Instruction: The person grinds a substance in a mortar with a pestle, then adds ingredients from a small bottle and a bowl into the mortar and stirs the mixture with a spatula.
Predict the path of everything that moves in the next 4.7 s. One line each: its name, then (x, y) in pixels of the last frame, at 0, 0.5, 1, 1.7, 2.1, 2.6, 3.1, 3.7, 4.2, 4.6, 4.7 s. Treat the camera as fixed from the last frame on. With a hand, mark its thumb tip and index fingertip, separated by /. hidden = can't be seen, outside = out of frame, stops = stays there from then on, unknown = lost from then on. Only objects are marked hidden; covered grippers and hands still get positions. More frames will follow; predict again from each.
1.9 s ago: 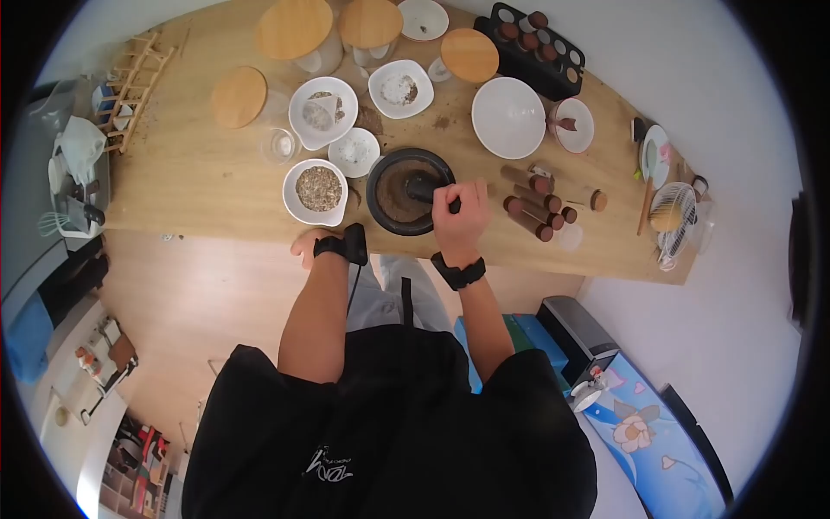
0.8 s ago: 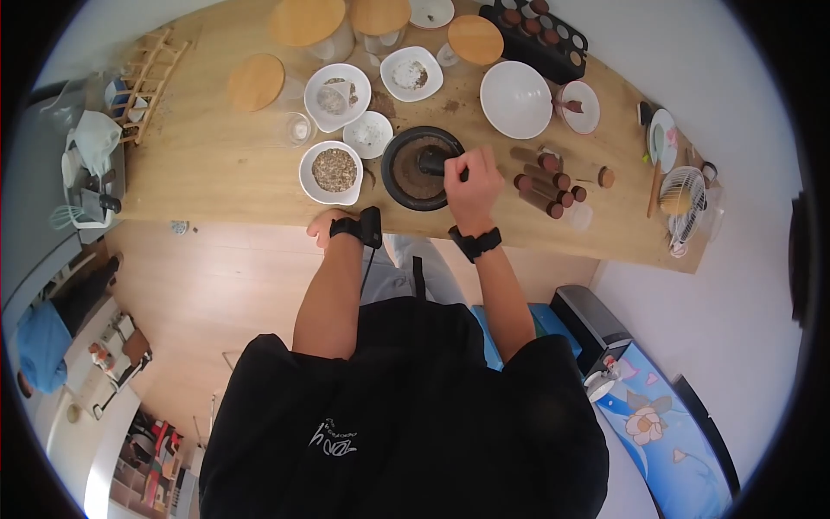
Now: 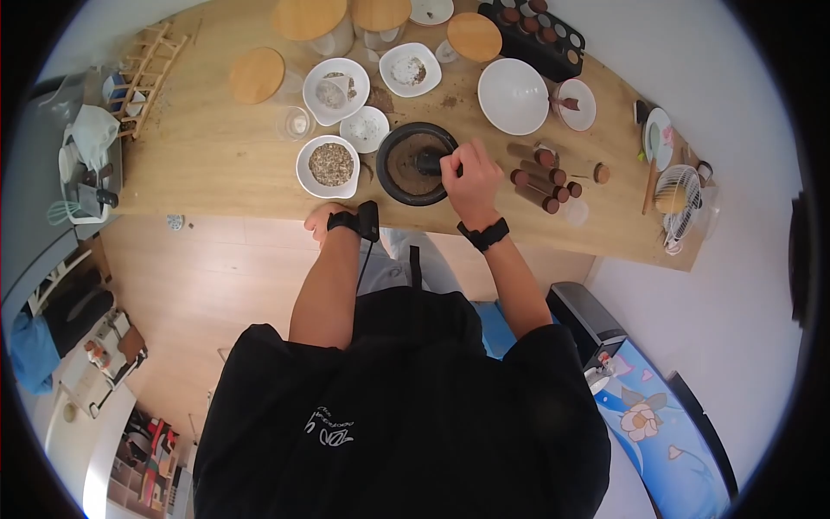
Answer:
black stone pestle: (438, 165) (436, 161) (433, 164) (432, 162) (422, 170) (425, 165) (423, 164) (447, 160) (441, 162) (448, 157) (456, 154)
black stone mortar: (418, 163) (418, 163) (418, 163) (418, 163) (418, 163) (418, 163) (413, 163) (437, 158) stops
left hand: (332, 212)/(321, 224) (325, 217)/(324, 225) (328, 213)/(328, 223) (314, 218)/(330, 214) (314, 214)/(331, 218) (330, 210)/(330, 220) (338, 208)/(329, 214) (344, 222)/(333, 221) (339, 234)/(332, 229) (341, 235)/(332, 232) (345, 233)/(335, 230)
right hand: (451, 156)/(459, 167) (450, 153)/(458, 164) (440, 159)/(447, 168) (440, 156)/(445, 163) (438, 162)/(442, 170) (449, 152)/(464, 148) (441, 141)/(450, 148) (471, 142)/(476, 148) (440, 154)/(454, 154) (462, 150)/(468, 155) (462, 148)/(469, 152)

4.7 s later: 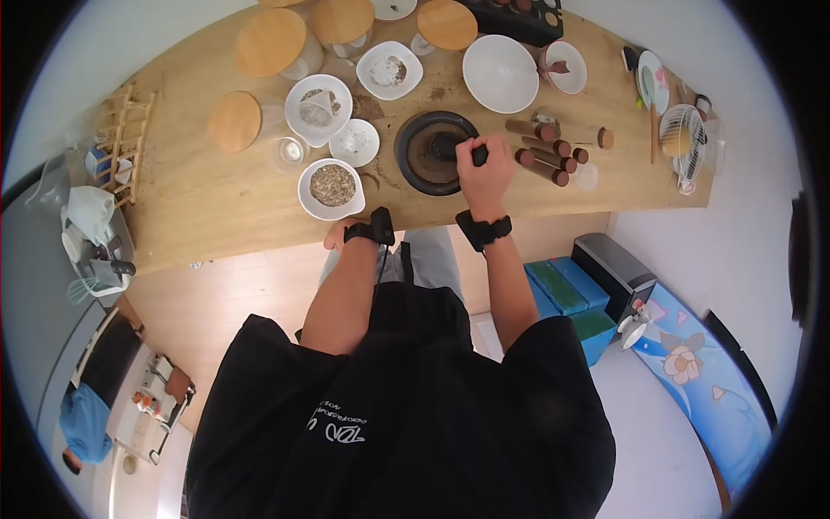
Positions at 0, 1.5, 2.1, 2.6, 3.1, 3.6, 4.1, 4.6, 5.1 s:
black stone pestle: (456, 151) (441, 158) (455, 175) (447, 156) (445, 153) (438, 156) (429, 163) (444, 150) (441, 156)
right hand: (461, 143)/(469, 147) (450, 147)/(459, 151) (465, 163)/(474, 168) (455, 153)/(460, 159) (450, 148)/(457, 154) (448, 150)/(455, 156) (442, 152)/(448, 157) (454, 142)/(462, 149) (447, 146)/(453, 151)

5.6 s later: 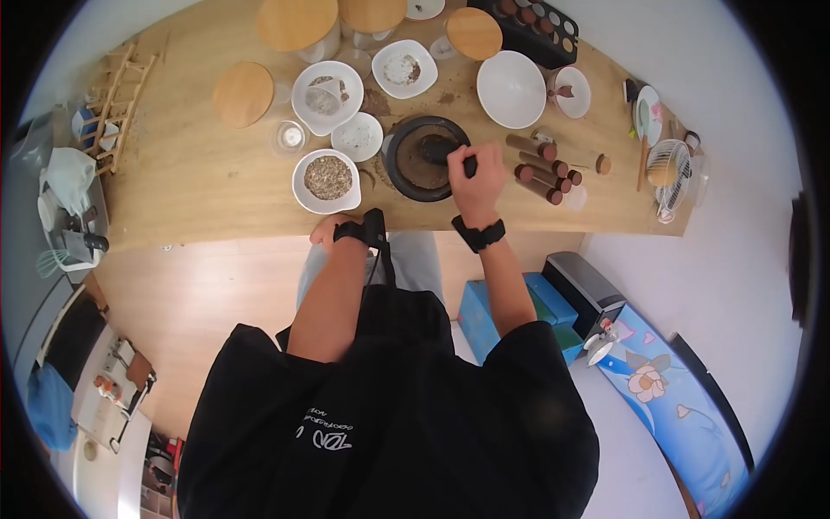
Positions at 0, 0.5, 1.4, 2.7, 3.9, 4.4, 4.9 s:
black stone pestle: (447, 154) (438, 160) (435, 153) (446, 165) (437, 166) (435, 159) (425, 152)
right hand: (448, 153)/(456, 159) (449, 154)/(456, 159) (438, 149)/(446, 150) (452, 160)/(459, 167) (447, 154)/(455, 159) (448, 148)/(457, 147) (438, 133)/(447, 124)

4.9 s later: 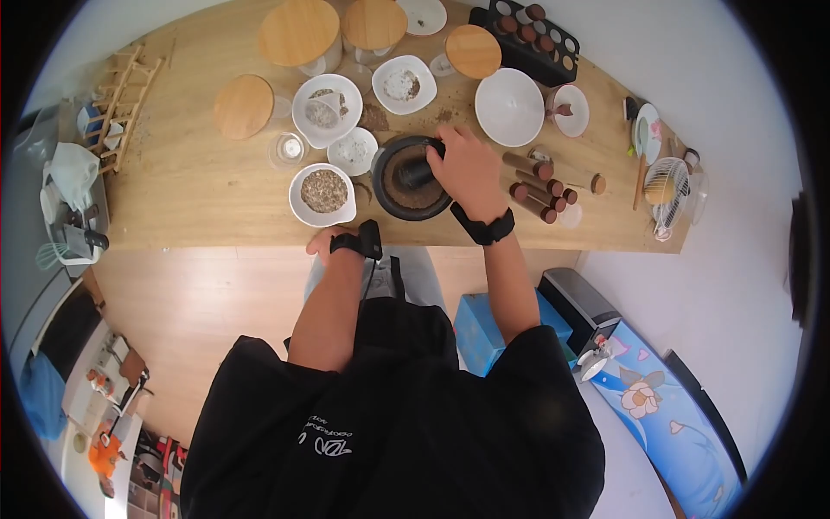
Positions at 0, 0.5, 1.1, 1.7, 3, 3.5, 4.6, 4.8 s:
black stone pestle: (420, 169) (427, 175) (434, 186) (431, 184) (439, 190) (433, 190) (456, 212) (466, 214)
black stone mortar: (414, 178) (417, 177) (422, 176) (422, 176) (421, 175) (422, 173) (431, 177) (437, 183)
left hand: (351, 239)/(335, 251) (350, 236)/(333, 252) (348, 238)/(337, 249) (349, 243)/(337, 247) (426, 222)/(390, 147) (425, 221)/(391, 148) (418, 224)/(414, 145) (438, 223)/(413, 157)
right hand: (433, 151)/(443, 141) (437, 149)/(442, 141) (440, 179)/(451, 180) (450, 169)/(459, 172) (451, 174)/(461, 176) (451, 174)/(459, 175) (454, 215)/(469, 208) (468, 215)/(484, 213)

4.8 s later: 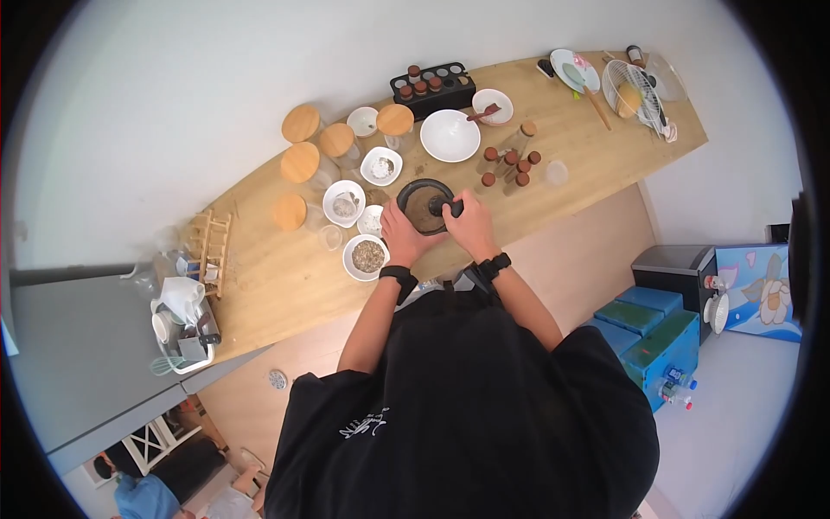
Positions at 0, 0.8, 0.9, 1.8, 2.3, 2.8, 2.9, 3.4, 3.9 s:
black stone pestle: (444, 208) (429, 207) (429, 200) (426, 205) (428, 200) (425, 208) (428, 206) (425, 204) (424, 211)
left hand: (443, 232)/(396, 197) (444, 236)/(394, 197) (444, 236)/(393, 198) (444, 237)/(391, 198) (447, 239)/(395, 201) (386, 272)/(397, 276) (383, 281)/(398, 284) (380, 295)/(394, 301) (380, 295)/(398, 297)
right hand: (444, 206)/(455, 200) (426, 191)/(432, 189) (427, 189)/(432, 188) (424, 188)/(425, 185) (423, 188)/(425, 184) (427, 204)/(432, 198) (427, 202)/(434, 195) (427, 205)/(431, 200) (428, 207)/(434, 205)

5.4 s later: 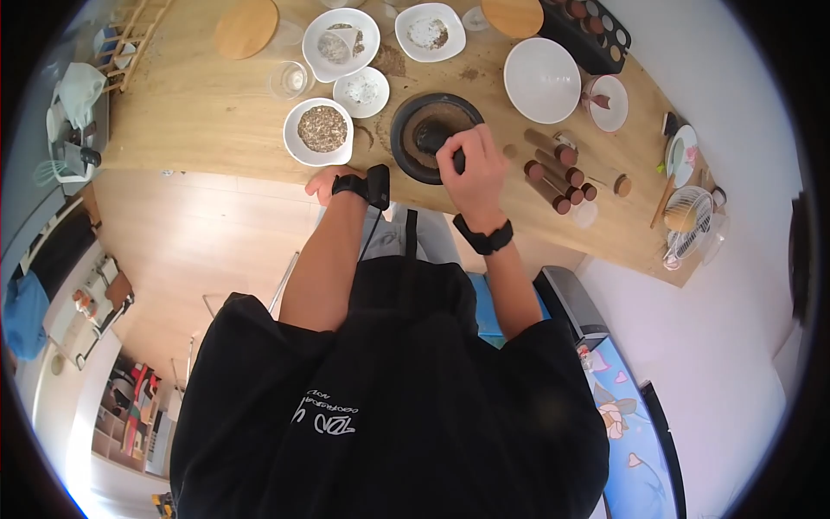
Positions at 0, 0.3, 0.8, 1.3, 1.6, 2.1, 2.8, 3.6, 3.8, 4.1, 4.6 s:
black stone pestle: (442, 145) (443, 147) (437, 150) (430, 144) (434, 137) (431, 136) (447, 120) stops
right hand: (459, 136)/(467, 140) (459, 140)/(466, 143) (450, 142)/(457, 146) (448, 135)/(455, 139) (447, 131)/(452, 133) (447, 121)/(451, 121) (453, 111)/(456, 112) (447, 117)/(451, 118) (445, 123)/(448, 125) (442, 120)/(444, 123) (448, 119)/(451, 122)

